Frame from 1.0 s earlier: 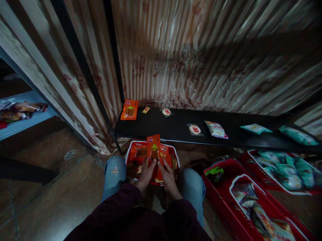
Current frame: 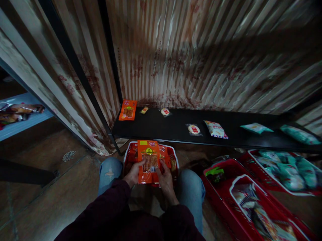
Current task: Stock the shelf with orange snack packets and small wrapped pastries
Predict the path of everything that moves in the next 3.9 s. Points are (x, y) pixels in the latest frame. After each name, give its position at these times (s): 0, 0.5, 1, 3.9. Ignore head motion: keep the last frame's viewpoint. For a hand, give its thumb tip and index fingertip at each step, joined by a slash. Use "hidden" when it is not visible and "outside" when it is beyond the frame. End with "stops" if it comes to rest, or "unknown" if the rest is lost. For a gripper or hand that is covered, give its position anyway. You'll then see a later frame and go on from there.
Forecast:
orange snack packet: (148, 162) (148, 163) (151, 165) (147, 145)
left hand: (147, 160)/(152, 160) (145, 158)/(154, 161) (146, 157)/(156, 160) (138, 147)/(139, 150)

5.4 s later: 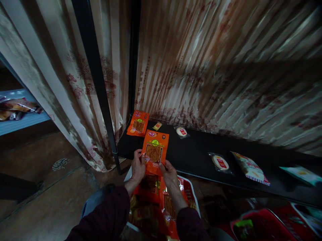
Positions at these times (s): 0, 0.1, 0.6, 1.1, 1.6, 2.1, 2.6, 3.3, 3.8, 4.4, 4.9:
orange snack packet: (154, 152) (154, 151) (149, 142) (146, 136) (142, 131) (140, 129) (139, 128) (139, 126) stops
left hand: (143, 156)/(143, 153) (142, 153)/(142, 151) (138, 148)/(138, 144) (137, 142)/(137, 138) (134, 141)/(133, 136) (132, 138)/(131, 133) (133, 137)/(131, 131) unknown
right hand: (159, 162)/(157, 160) (158, 160)/(157, 158) (153, 152)/(152, 149) (150, 144)/(149, 143) (147, 140)/(146, 138) (146, 137)/(144, 135) (144, 135)/(144, 133) (144, 133)/(145, 132) (143, 133)/(147, 128) (141, 132)/(142, 126) (140, 132)/(140, 127)

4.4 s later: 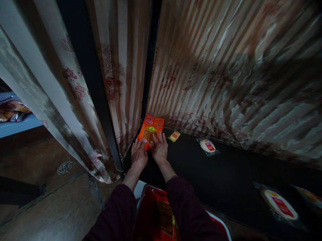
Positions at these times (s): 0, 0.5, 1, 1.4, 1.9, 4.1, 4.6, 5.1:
left hand: (145, 151)/(147, 143) (144, 152)/(145, 143) (151, 159)/(154, 155) (167, 194)/(169, 181) outside/(183, 236) outside outside outside
right hand: (153, 143)/(154, 135) (152, 144)/(153, 136) (160, 197)/(153, 183) outside/(204, 239) outside outside outside outside

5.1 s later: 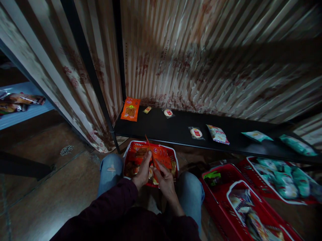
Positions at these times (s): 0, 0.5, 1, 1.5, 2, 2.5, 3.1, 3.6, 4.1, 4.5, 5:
orange snack packet: (152, 155) (150, 158) (149, 160) (149, 160) (148, 161) (152, 160) (153, 162) (153, 157) (151, 152) (149, 148) (149, 145)
left hand: (149, 153)/(153, 153) (148, 154)/(150, 154) (144, 152)/(152, 154) (143, 152)/(152, 154) (144, 152)/(156, 155) (152, 161)/(153, 156) (153, 162)/(148, 157) (152, 158)/(148, 154) (146, 152)/(146, 149) (144, 147)/(143, 145) (143, 145)/(142, 144)
right hand: (155, 168)/(154, 161) (151, 170)/(149, 163) (158, 168)/(158, 159) (156, 169)/(155, 159) (144, 176)/(152, 161) (152, 176)/(151, 158) (158, 166)/(154, 163) (160, 162)/(157, 158) (157, 157)/(154, 157) (154, 155)/(152, 153) (154, 151)/(152, 150)

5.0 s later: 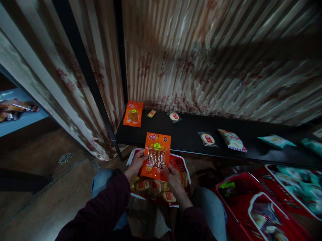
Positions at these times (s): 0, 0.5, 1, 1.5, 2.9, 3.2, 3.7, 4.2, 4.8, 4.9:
orange snack packet: (156, 157) (151, 151) (144, 140) (140, 134) (134, 118) (134, 117) stops
left hand: (149, 156)/(148, 155) (144, 150)/(144, 149) (136, 139)/(134, 137) (134, 134)/(134, 133) (128, 125)/(127, 122) (127, 126)/(127, 121) (126, 126)/(127, 122) (130, 127)/(132, 123) stops
right hand: (163, 164)/(160, 162) (157, 158)/(155, 158) (150, 147)/(148, 146) (146, 141)/(144, 140) (140, 124)/(139, 123) (140, 123)/(139, 122) (139, 122)/(139, 121) (139, 122)/(141, 118) (135, 121)/(138, 114) (134, 121)/(137, 115)

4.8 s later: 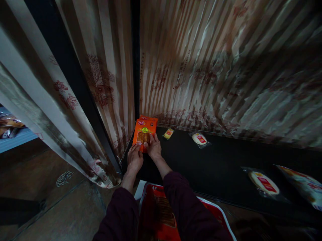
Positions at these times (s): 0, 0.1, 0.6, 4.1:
orange snack packet: (144, 135) (144, 135) (145, 136) (146, 144)
left hand: (140, 152)/(142, 145) (140, 152)/(142, 145) (140, 152)/(145, 146) outside
right hand: (146, 143)/(150, 134) (146, 143)/(150, 135) (148, 152)/(150, 143) outside

